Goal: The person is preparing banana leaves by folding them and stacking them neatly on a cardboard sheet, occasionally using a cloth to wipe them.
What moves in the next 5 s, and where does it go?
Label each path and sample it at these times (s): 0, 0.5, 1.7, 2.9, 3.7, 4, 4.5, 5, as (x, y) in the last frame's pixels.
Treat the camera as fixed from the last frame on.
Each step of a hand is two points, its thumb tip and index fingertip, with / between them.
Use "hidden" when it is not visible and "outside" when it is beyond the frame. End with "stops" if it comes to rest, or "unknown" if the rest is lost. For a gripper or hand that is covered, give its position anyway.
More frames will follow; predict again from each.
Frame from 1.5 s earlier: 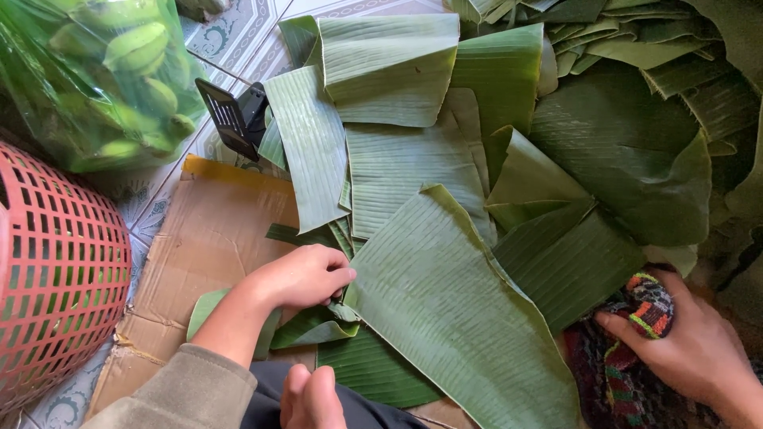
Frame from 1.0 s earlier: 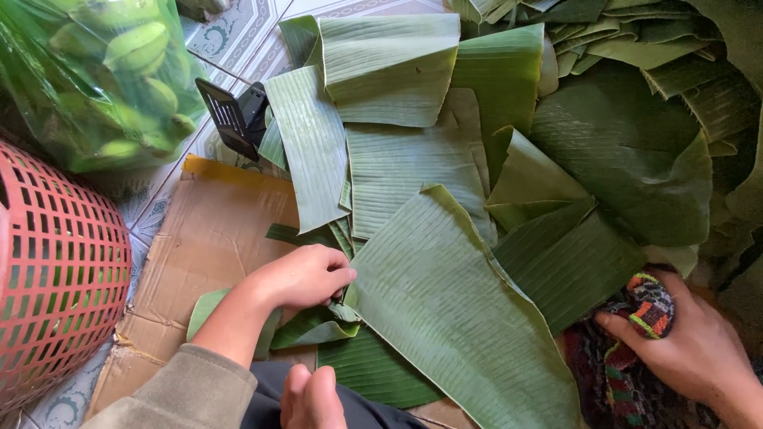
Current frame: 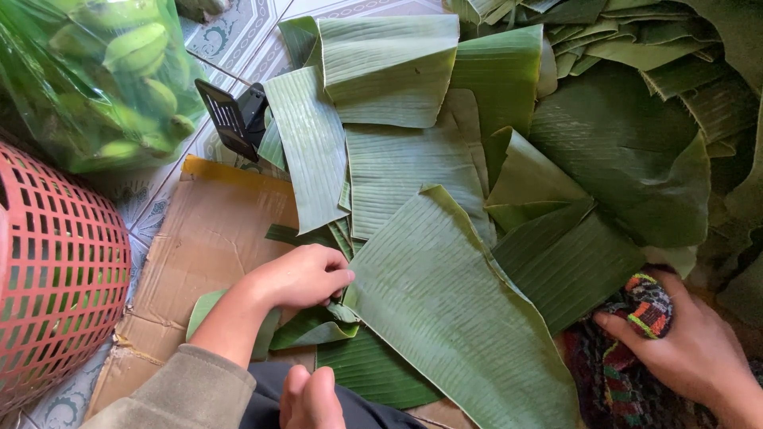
large pale green tapered banana leaf piece: (457, 311) (461, 316) (459, 315) (462, 314) (461, 309) (444, 289) (425, 276) (433, 279)
left hand: (345, 276)/(336, 295) (342, 299)/(341, 318) (346, 300)/(335, 309) (358, 297)/(339, 315) (350, 286)/(335, 305) (342, 244)/(345, 247) (329, 229)/(344, 221) (343, 227)/(350, 231)

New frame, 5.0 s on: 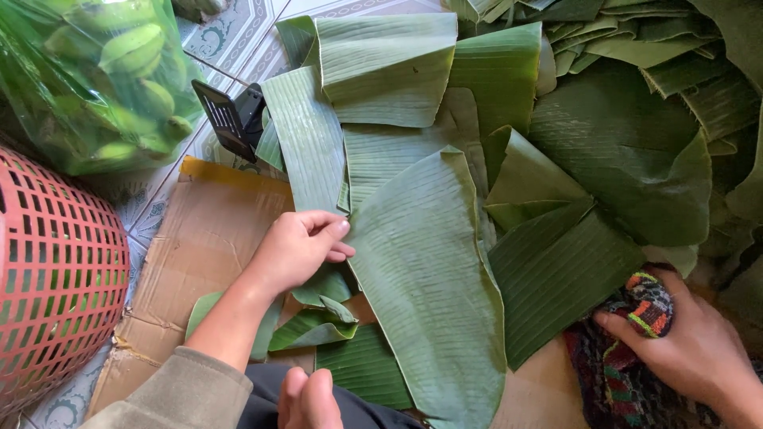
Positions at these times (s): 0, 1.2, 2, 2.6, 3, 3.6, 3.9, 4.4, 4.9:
left hand: (341, 228)/(349, 232) (355, 249)/(355, 252) (349, 230)/(348, 238) (337, 225)/(330, 220) (338, 228)/(339, 230) (341, 237)/(336, 240) (339, 232)/(331, 235) (342, 243)/(334, 242) (335, 238)/(331, 238)

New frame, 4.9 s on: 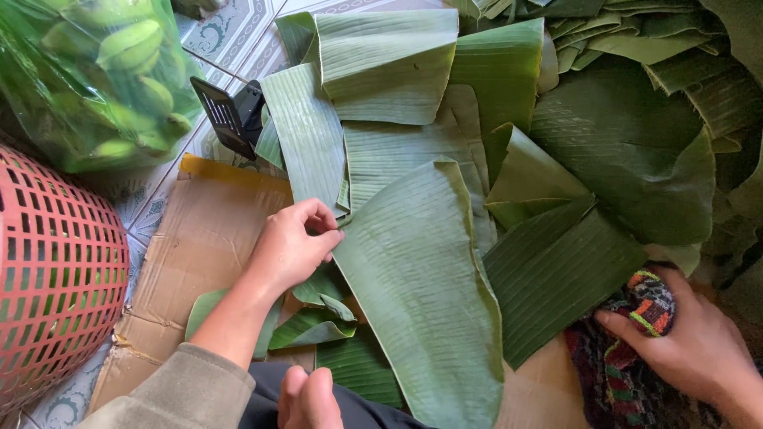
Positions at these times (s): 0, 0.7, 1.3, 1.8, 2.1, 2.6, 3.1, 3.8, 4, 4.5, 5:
left hand: (335, 237)/(332, 237) (335, 237)/(340, 228) (342, 249)/(336, 240) (350, 252)/(335, 256) (352, 254)/(337, 259) (341, 255)/(342, 260) stops

